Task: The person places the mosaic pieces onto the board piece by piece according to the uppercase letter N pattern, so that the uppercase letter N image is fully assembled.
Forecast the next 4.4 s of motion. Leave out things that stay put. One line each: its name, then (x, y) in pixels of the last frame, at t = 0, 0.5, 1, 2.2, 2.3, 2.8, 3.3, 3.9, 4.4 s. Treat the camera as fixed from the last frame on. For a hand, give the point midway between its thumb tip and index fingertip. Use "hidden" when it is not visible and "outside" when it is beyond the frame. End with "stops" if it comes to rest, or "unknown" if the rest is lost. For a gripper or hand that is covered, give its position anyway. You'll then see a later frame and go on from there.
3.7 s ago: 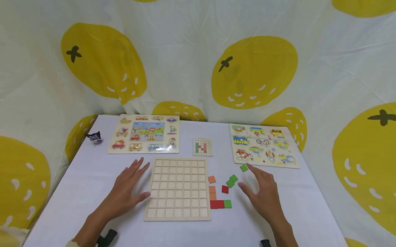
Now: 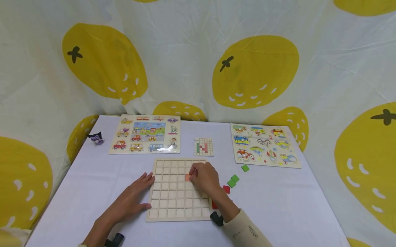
orange square tile: hidden hidden (213, 189) (204, 186) (202, 186) (191, 185) stops
right hand: (193, 177) (204, 180) (217, 190) (208, 185) (206, 185) (197, 185) (194, 185) (196, 183) (213, 186)

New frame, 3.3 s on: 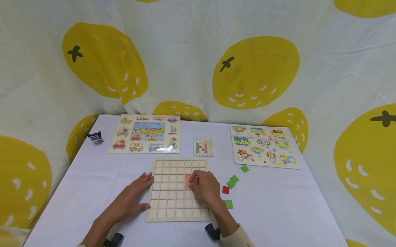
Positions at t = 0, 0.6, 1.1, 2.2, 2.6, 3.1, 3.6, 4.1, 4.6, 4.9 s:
orange square tile: (213, 198) (213, 198) (213, 198) (214, 198) (211, 195) (197, 195) (188, 193) stops
right hand: (193, 185) (195, 184) (213, 186) (217, 200) (214, 195) (202, 195) (193, 193) (193, 196) (208, 198) (216, 203)

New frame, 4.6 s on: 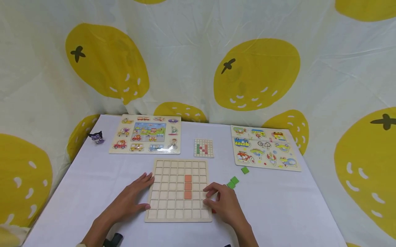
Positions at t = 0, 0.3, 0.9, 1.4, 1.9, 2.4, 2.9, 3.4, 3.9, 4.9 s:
red square tile: (213, 211) (213, 211) (215, 207) (215, 206) (203, 204) (190, 204) stops
red square tile: (224, 205) (224, 205) (224, 205) (224, 205) (224, 205) (224, 205) (224, 205) (223, 206) (223, 206) (211, 199)
right hand: (208, 199) (216, 204) (218, 210) (219, 208) (208, 203) (196, 204) (193, 204) (206, 203) (225, 207) (213, 202)

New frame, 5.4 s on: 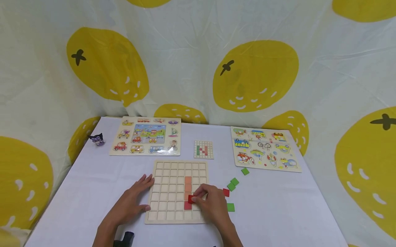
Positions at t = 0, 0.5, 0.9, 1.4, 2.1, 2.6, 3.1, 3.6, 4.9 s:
red square tile: (191, 199) (181, 196) stops
red square tile: (226, 193) (226, 193) (226, 193) (226, 193) (226, 193) (225, 193) (220, 193) (204, 192) (172, 188)
right hand: (197, 199) (186, 195) (184, 196) (188, 192) (227, 190) (227, 194) (222, 194) (208, 190) (177, 187)

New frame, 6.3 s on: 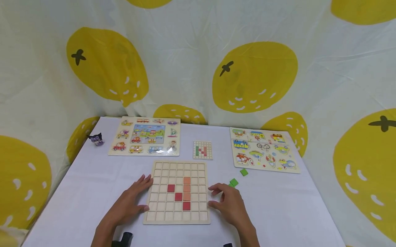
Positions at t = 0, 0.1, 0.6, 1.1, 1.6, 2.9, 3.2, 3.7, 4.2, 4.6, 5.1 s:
green square tile: (229, 208) (229, 208) (229, 208) (224, 209) (215, 201) (173, 183) (166, 181) stops
right hand: (213, 198) (218, 201) (234, 211) (229, 212) (219, 201) (178, 183) (172, 180) (169, 179) (172, 178) (189, 178) (216, 184)

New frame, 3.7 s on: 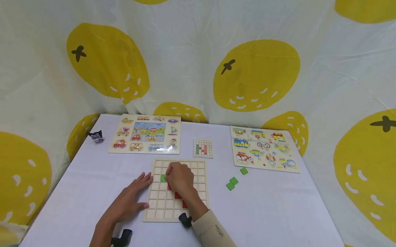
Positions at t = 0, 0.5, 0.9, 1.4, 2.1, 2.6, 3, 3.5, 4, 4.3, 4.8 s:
green square tile: (230, 186) (230, 186) (230, 186) (230, 186) (230, 185) (224, 185) (206, 183) (185, 184) (171, 185) (165, 185) (162, 186)
right hand: (169, 177) (172, 176) (189, 177) (216, 183) (234, 186) (227, 186) (212, 183) (190, 184) (176, 185) (170, 185) (168, 186)

